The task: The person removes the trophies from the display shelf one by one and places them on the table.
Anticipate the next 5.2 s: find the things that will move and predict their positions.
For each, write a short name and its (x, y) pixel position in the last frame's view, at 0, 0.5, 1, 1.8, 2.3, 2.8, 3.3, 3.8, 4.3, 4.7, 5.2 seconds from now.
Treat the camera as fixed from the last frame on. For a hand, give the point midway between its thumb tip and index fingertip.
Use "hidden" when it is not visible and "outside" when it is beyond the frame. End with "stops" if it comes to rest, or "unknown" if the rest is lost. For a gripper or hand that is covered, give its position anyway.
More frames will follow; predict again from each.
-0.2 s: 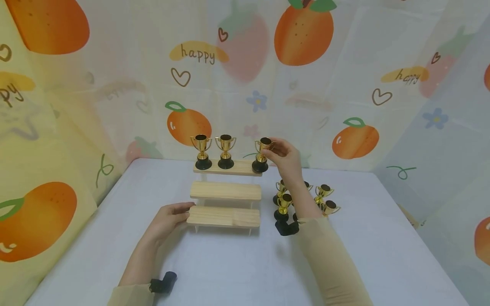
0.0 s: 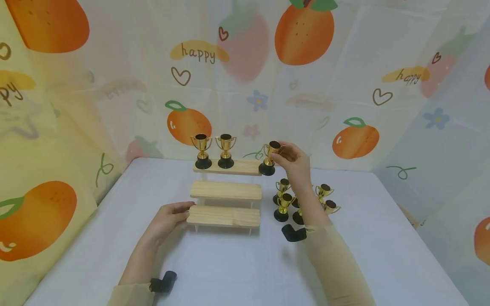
small gold trophy with black base: (270, 158) (281, 169) (283, 187) (284, 206) (285, 214) (286, 219) (284, 223) stops
right hand: (269, 149) (280, 161) (283, 179) (283, 199) (284, 207) (284, 211) stops

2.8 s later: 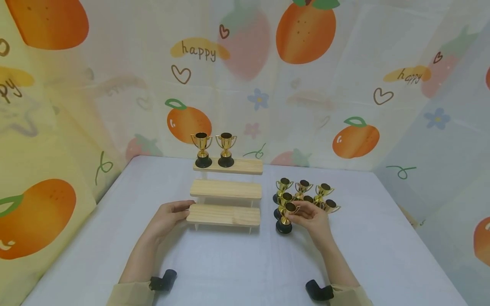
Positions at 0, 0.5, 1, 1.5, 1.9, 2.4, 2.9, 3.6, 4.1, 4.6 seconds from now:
right hand: (285, 210) (283, 214) (283, 216) (283, 216) (283, 216) (283, 213) (283, 208) (273, 183) (254, 163) (243, 151)

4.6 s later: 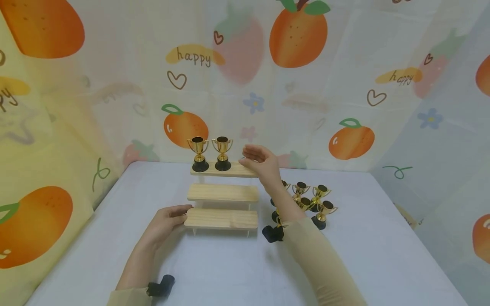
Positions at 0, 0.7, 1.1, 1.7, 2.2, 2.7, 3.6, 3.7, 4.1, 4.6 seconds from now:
small gold trophy with black base: (222, 153) (222, 153) (222, 154) (222, 153) (229, 152) (246, 154) (276, 165) (278, 168) (288, 176) (300, 187)
right hand: (239, 153) (224, 144) (220, 142) (219, 144) (227, 143) (245, 144) (275, 158) (278, 159) (288, 169) (300, 180)

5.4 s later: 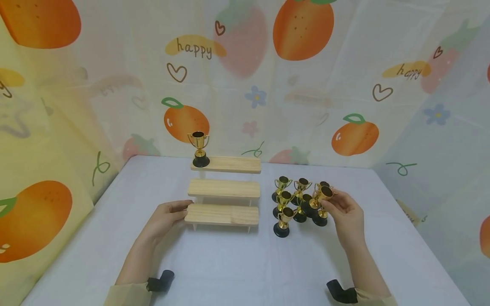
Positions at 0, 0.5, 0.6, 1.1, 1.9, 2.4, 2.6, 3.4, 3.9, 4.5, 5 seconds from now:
small gold trophy with black base: (318, 201) (318, 207) (316, 211) (309, 219) (305, 225) stops
right hand: (318, 195) (317, 201) (315, 204) (308, 213) (306, 218) (305, 218) (305, 219) (310, 210) (303, 189) (251, 170) (230, 162)

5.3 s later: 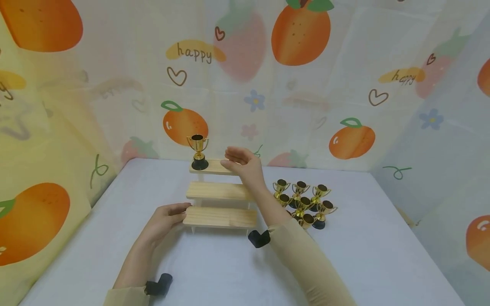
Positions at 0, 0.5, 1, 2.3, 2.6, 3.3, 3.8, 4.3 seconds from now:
small gold trophy with black base: (198, 152) (198, 152) (199, 151) (198, 151) (200, 152) (216, 152) (244, 155) (282, 167)
right hand: (221, 156) (207, 145) (197, 142) (194, 141) (197, 142) (213, 143) (244, 146) (283, 159)

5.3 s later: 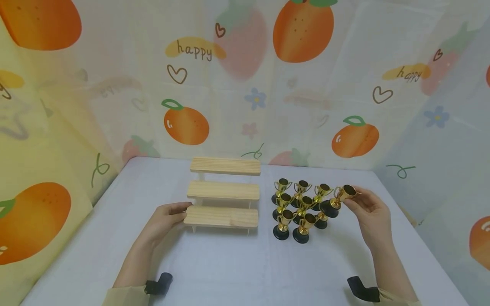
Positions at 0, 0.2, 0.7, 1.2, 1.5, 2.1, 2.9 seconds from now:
small gold trophy with black base: (338, 200) (342, 207) (338, 220) (331, 227) (329, 230) stops
right hand: (339, 194) (342, 200) (338, 213) (333, 221) (330, 223) stops

